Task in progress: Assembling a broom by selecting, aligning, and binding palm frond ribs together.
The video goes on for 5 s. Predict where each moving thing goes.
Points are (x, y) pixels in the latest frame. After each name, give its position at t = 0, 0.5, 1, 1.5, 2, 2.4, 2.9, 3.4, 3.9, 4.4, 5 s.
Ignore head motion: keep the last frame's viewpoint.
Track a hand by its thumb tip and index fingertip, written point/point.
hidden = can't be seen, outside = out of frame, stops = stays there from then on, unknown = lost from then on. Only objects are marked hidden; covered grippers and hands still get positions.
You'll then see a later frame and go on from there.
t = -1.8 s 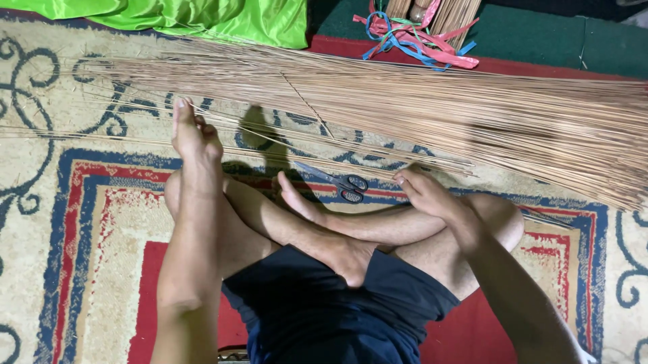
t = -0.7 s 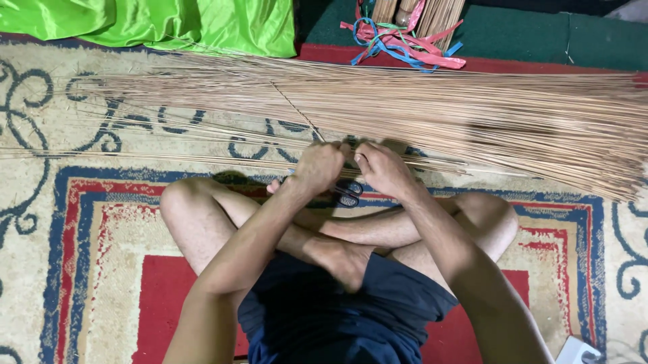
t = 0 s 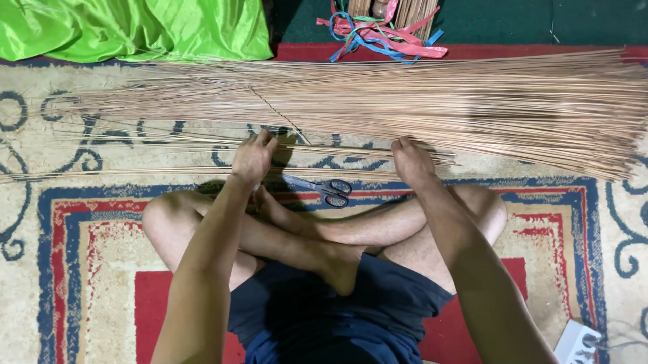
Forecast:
black-handled scissors: (321, 188) (321, 188) (321, 188) (321, 188) (321, 188) (321, 188) (321, 188) (326, 192) (329, 196) stops
small bunch of palm ribs: (294, 147) (297, 145) (297, 146) (298, 145) (299, 142) (297, 134) hidden hidden hidden hidden hidden
left hand: (268, 151)/(272, 147) (273, 148)/(278, 146) (275, 149)/(277, 145) (276, 151)/(275, 143) (275, 146)/(275, 142) (274, 137)/(272, 138) (238, 150)/(233, 146) (300, 194)/(311, 182) (314, 194)/(317, 191) (304, 170)/(302, 160) (296, 175)/(292, 168)
right hand: (395, 157)/(395, 152) (398, 157)/(398, 153) (396, 161)/(399, 155) (396, 162)/(400, 157) (402, 158)/(400, 157) (405, 156)/(403, 151) (397, 166)/(393, 167) (391, 166)/(388, 165) (393, 169)/(388, 168) (389, 171)/(390, 174) (390, 176)/(393, 172)

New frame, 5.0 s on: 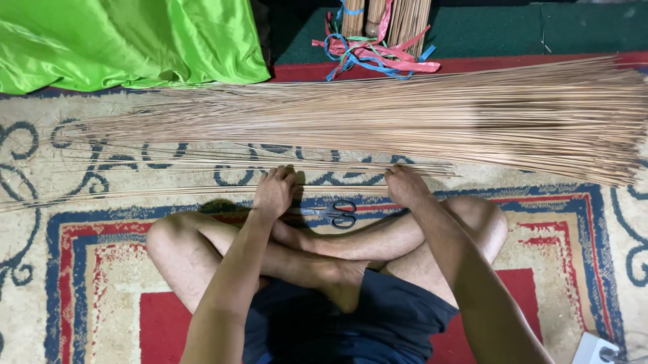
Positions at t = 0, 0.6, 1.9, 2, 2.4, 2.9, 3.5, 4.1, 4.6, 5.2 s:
small bunch of palm ribs: (319, 172) (304, 169) (291, 167) (293, 166) (334, 166) (338, 169) (344, 165) (357, 173) (367, 184) (431, 211)
left hand: (296, 190)/(292, 183) (270, 175)/(272, 170) (286, 170)/(290, 172) (287, 169)/(291, 170) (330, 172)/(331, 173) (299, 179)/(300, 179) (277, 170)/(278, 170) (305, 178)/(303, 174) (299, 192)/(303, 187) (329, 188)/(327, 194)
right hand: (389, 188)/(392, 183) (392, 182)/(389, 175) (414, 151)/(424, 141) (412, 153)/(429, 148) (348, 176)/(341, 166) (379, 176)/(376, 175) (396, 173)/(394, 173) (374, 179)/(373, 179) (372, 187)/(370, 191) (361, 205)/(361, 202)

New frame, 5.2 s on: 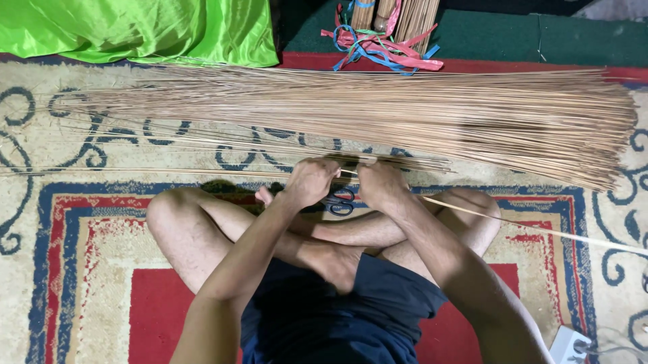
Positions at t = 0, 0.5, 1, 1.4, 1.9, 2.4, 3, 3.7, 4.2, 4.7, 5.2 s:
black-handled scissors: (332, 201) (332, 201) (332, 201) (332, 201) (332, 201) (332, 201) (328, 203) (377, 166) (364, 173) stops
small bunch of palm ribs: (430, 200) (441, 174) (453, 183) (436, 182) (434, 185) (436, 187) (425, 188) (426, 201) (423, 202) stops
left hand: (333, 174)/(330, 179) (299, 164)/(301, 160) (291, 164)/(285, 161) (287, 147)/(287, 133) (280, 141)/(283, 134) (281, 142)/(284, 137) (281, 139)/(284, 135) (299, 147)/(293, 133) (310, 155)/(311, 147) (317, 160)/(317, 152) (319, 162)/(320, 153)
right hand: (363, 191)/(363, 189) (386, 166)/(381, 163) (380, 165)/(376, 165) (373, 167)/(369, 168) (368, 167)/(368, 172) (369, 173)/(366, 176) (339, 207)/(338, 193) (378, 191)/(383, 180) (362, 185)/(376, 189) (357, 189)/(371, 192) (362, 186)/(375, 190)

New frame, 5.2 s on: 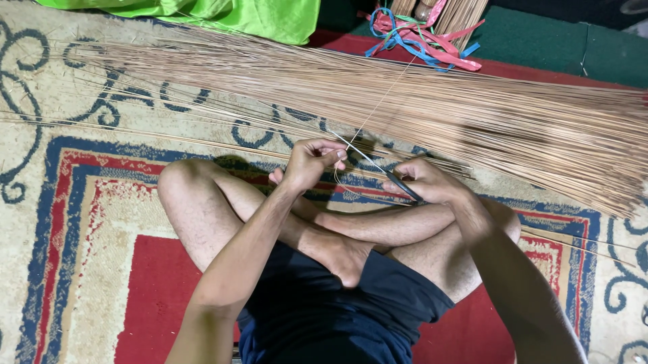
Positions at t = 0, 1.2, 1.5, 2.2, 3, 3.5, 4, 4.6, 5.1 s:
black-handled scissors: (385, 171) (386, 171) (384, 170) (383, 170) (379, 175) (362, 178) (350, 188) (349, 201) (349, 201)
small bunch of palm ribs: (446, 212) (444, 211) (443, 210) (444, 210) (438, 210) (439, 210) (434, 210) (347, 158) (346, 138)
left hand: (344, 154)/(346, 145) (346, 153)/(348, 148) (346, 154)/(348, 147) (348, 154)/(351, 147) (342, 160)/(344, 154) (318, 163)/(318, 156) (295, 147)/(296, 141) (188, 88)/(188, 81) (183, 77)/(156, 98)
right hand: (385, 185)/(397, 191) (389, 186)/(398, 191) (387, 184)/(396, 191) (387, 186)/(397, 193) (379, 189)/(396, 195) (372, 191)/(376, 180) (363, 197)/(365, 185) (398, 169)/(393, 179) (383, 153)/(382, 155)

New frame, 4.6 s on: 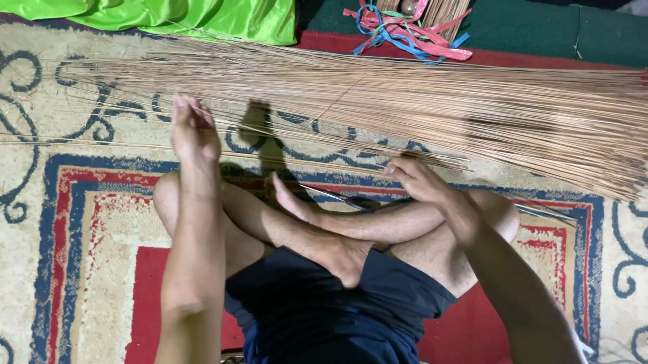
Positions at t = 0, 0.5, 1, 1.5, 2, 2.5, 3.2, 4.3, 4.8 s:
small bunch of palm ribs: (339, 159) (338, 139) (343, 145) (354, 150) (340, 139) (345, 141) (343, 142) hidden hidden
left hand: (177, 99)/(177, 93) (170, 89)/(146, 112) (322, 147)/(320, 150) (343, 158)/(342, 150) (307, 145)/(308, 146) (326, 145)/(330, 144) (321, 138)/(325, 138) (296, 163)/(299, 160) (297, 154)/(295, 155)
right hand: (391, 167)/(387, 177) (375, 152)/(375, 154) (372, 158)/(373, 156) (368, 160)/(365, 159) (412, 154)/(411, 154) (425, 159)/(424, 152) (421, 159)/(420, 157) (405, 182)/(405, 181) (421, 159)/(418, 152)

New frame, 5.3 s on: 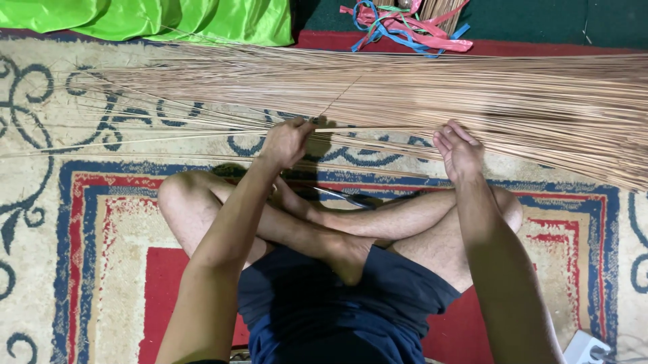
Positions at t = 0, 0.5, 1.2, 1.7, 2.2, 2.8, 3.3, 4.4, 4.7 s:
small bunch of palm ribs: (309, 130) (329, 128) (356, 144) (350, 140) (361, 148) (363, 150) (370, 144) (391, 156) (403, 161)
left hand: (304, 145)/(310, 134) (325, 132)/(330, 131) (344, 148)/(347, 147) (304, 150)/(308, 143) (342, 156)/(346, 152) (340, 159)/(344, 157) (291, 152)/(290, 146) (264, 137)/(264, 134) (259, 143)/(239, 139)
right hand: (446, 129)/(450, 122) (459, 130)/(460, 135) (374, 154)/(373, 153) (406, 154)/(407, 155) (377, 156)/(377, 156) (375, 156)/(374, 157) (419, 155)/(419, 156) (400, 162)/(398, 164) (397, 160)/(394, 163)

